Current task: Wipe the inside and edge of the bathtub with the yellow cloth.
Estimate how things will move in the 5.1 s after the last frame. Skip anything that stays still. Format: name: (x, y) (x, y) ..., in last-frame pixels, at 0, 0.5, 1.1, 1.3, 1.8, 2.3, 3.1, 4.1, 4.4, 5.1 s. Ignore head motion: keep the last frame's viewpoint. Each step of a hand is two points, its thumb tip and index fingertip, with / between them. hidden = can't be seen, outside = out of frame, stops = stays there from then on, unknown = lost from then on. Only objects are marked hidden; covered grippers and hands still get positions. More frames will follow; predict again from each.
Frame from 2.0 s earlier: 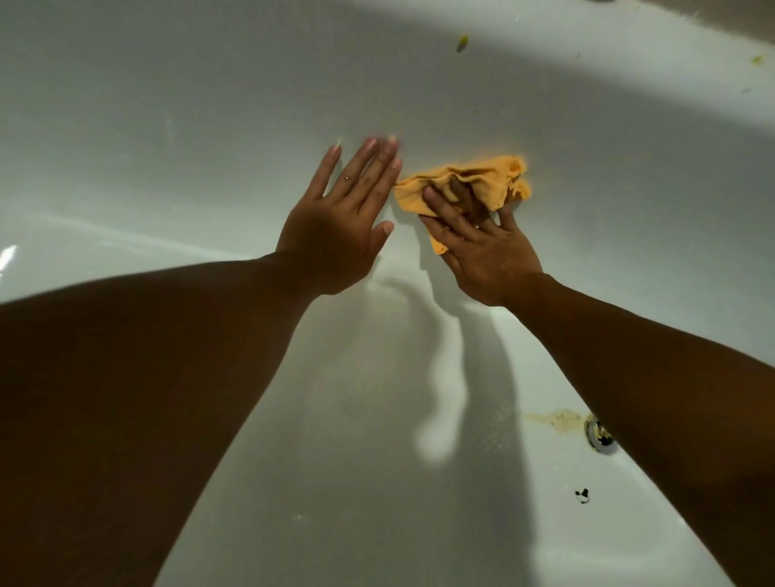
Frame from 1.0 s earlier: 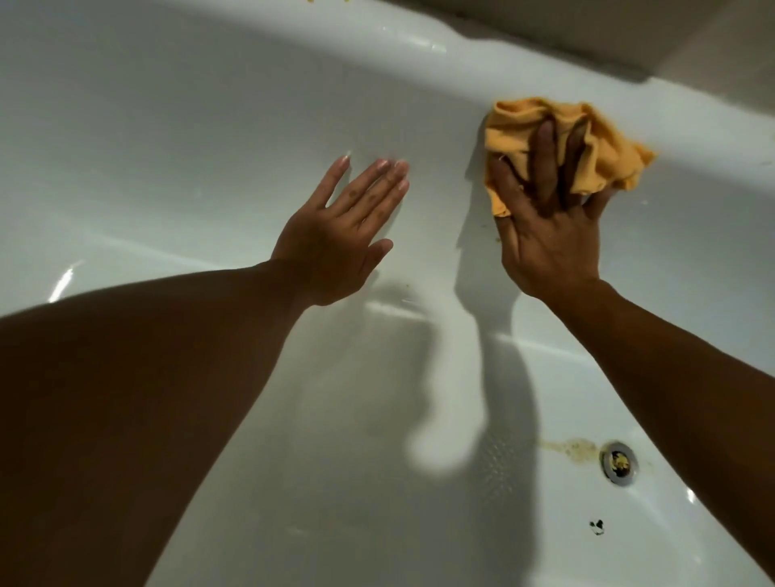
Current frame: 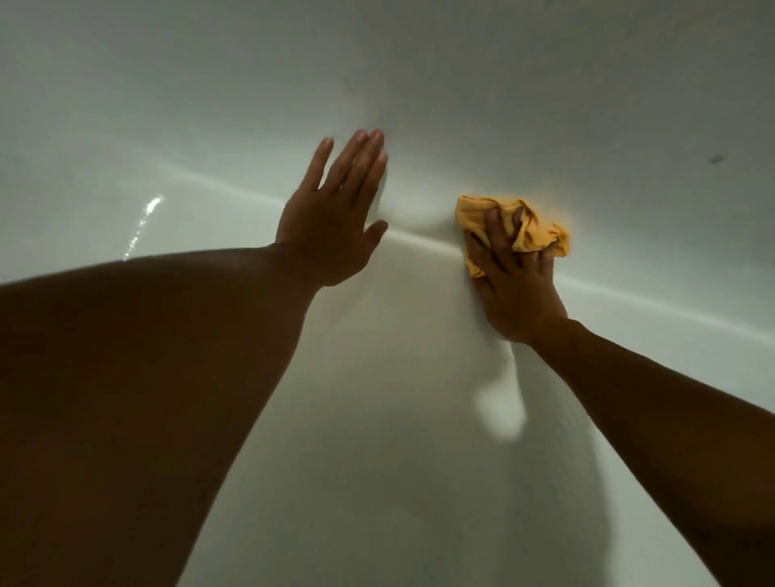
yellow cloth: (510, 228) (616, 198) (680, 211) outside (587, 160) outside (451, 265) (246, 309) (327, 259) (272, 312)
left hand: (386, 217)/(378, 145) (435, 274)/(389, 219) (532, 218)/(491, 140) (534, 208)/(490, 131) (534, 200)/(488, 120) (536, 196)/(500, 140) (409, 226)/(401, 185) (156, 265)/(160, 234) (169, 270)/(174, 240) (145, 339)/(160, 306)
right hand: (478, 272)/(473, 232) (579, 251)/(576, 202) (658, 261)/(648, 212) (719, 176)/(724, 108) (572, 214)/(544, 166) (728, 210)/(754, 152) (410, 299)/(417, 257) (226, 351)/(221, 315) (288, 282)/(302, 248) (235, 343)/(238, 304)

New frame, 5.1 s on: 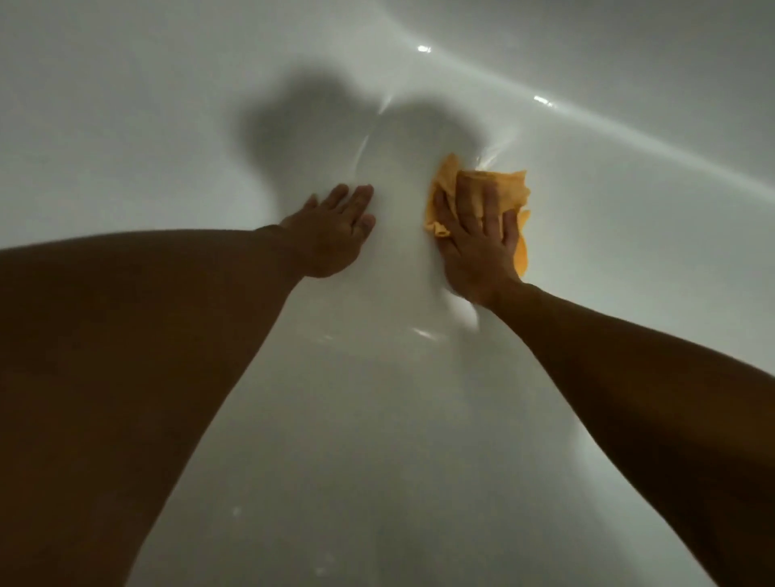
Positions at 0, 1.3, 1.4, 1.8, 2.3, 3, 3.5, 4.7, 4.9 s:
yellow cloth: (482, 208) (535, 253) (523, 294) (566, 244) (529, 245) (526, 245) (525, 254) (505, 355) (494, 334)
left hand: (365, 219)/(366, 187) (413, 241)/(404, 207) (414, 237)/(400, 206) (423, 242)/(400, 215) (411, 238)/(396, 210) (415, 239)/(404, 204) (411, 235)/(394, 206) (521, 369)/(515, 314) (503, 352)/(509, 321)
right hand: (441, 236)/(441, 195) (502, 289)/(496, 250) (502, 333)/(489, 295) (522, 270)/(523, 229) (496, 282)/(496, 238) (499, 275)/(496, 229) (494, 288)/(496, 240) (584, 328)/(572, 307) (613, 328)/(603, 312)

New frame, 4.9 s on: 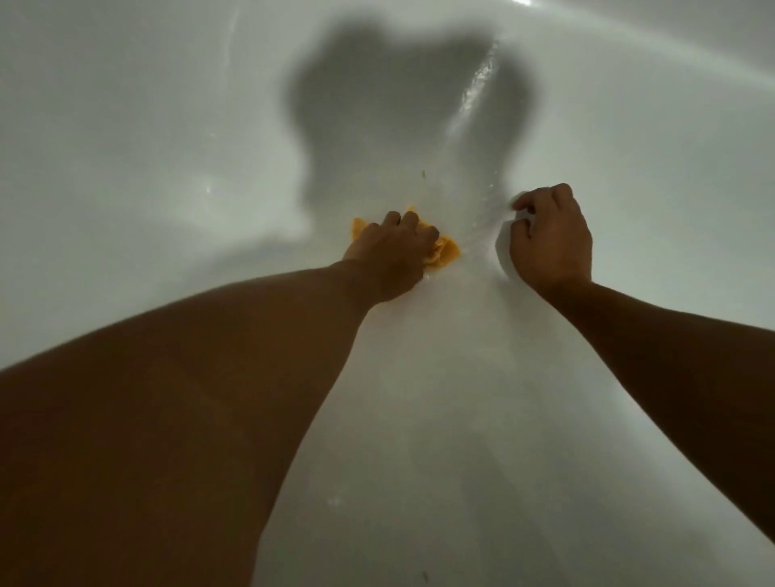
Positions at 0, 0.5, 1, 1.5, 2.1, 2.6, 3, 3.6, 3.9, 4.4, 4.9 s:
yellow cloth: (413, 242) (411, 156) (502, 210) (413, 175) (359, 247) (391, 250) (478, 259) (454, 224) (419, 217) (470, 173) (449, 183)
left hand: (422, 259)/(428, 227) (430, 161)/(424, 146) (487, 246)/(508, 221) (404, 209)/(430, 184) (326, 253)/(363, 219) (386, 283)/(396, 222) (475, 293)/(487, 234) (438, 221)/(440, 207) (418, 204)/(410, 217) (440, 194)/(449, 149) (425, 206)/(430, 191)
right hand: (527, 221)/(520, 207) (538, 226)/(529, 214) (578, 237)/(567, 223) (542, 259)/(566, 221) (538, 264)/(563, 221) (538, 259)/(558, 221) (535, 258)/(559, 218) (546, 266)/(560, 218) (532, 252)/(558, 202) (509, 183)/(503, 169) (482, 200)/(466, 175)

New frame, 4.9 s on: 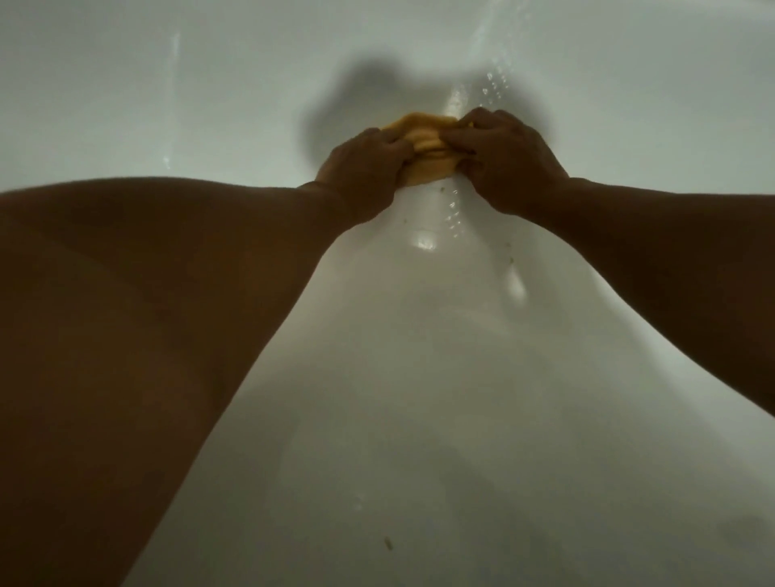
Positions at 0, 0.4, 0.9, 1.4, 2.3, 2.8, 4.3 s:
yellow cloth: (424, 146) (439, 194) (500, 237) (503, 272) (510, 265) (518, 293) (398, 224)
left hand: (401, 173)/(406, 158) (427, 209)/(425, 198) (490, 249)/(487, 242) (487, 277)/(501, 281) (367, 227)/(369, 186) (365, 231)/(371, 188) (359, 228)/(375, 181)
right hand: (460, 161)/(442, 137) (484, 180)/(455, 176) (535, 259)/(515, 243) (492, 290)/(511, 275) (510, 262)/(503, 252) (520, 299)/(511, 288) (403, 219)/(410, 210)

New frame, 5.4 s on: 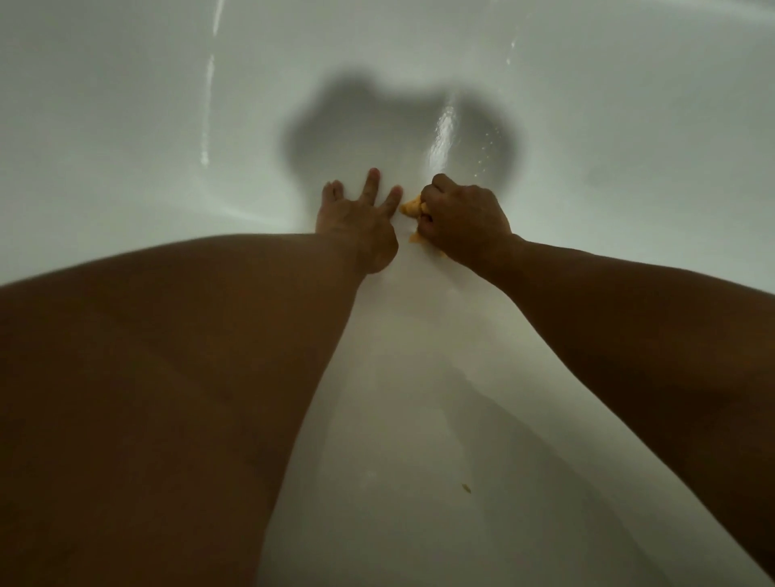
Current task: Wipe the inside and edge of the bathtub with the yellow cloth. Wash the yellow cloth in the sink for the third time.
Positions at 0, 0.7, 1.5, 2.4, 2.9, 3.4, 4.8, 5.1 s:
yellow cloth: (418, 214) (494, 221) hidden hidden hidden hidden hidden hidden
left hand: (382, 226)/(397, 180) (384, 187)/(381, 185) unknown
right hand: (425, 213)/(438, 207) (488, 210)/(485, 218) unknown

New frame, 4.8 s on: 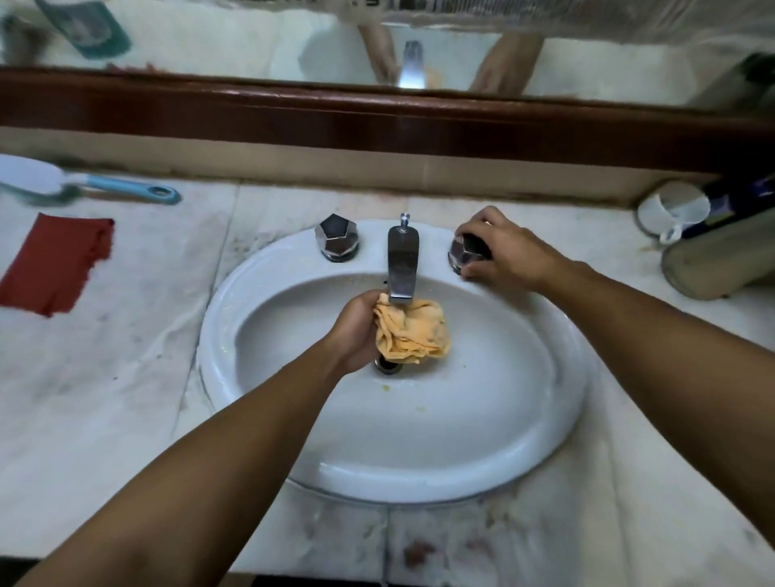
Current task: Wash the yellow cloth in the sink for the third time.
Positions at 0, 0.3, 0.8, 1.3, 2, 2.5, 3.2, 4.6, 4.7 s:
yellow cloth: (412, 330) (409, 330) (380, 337) (392, 331) (401, 348) (398, 354) (399, 340) (406, 332) (406, 336)
left hand: (388, 300)/(413, 310) (402, 297)/(419, 305) (356, 305)/(359, 305) (378, 304)/(380, 303) (378, 306)/(383, 309) (398, 314)/(410, 316) (388, 304)/(405, 309) (375, 341)/(387, 307) (388, 341)/(392, 315)
right hand: (460, 271)/(459, 235) (477, 266)/(468, 242) (389, 317)/(386, 318) (412, 329)/(400, 319) (390, 346)/(402, 337) (401, 317)/(402, 302) (375, 301)/(374, 324) (392, 332)/(391, 331) (393, 336)/(393, 338)

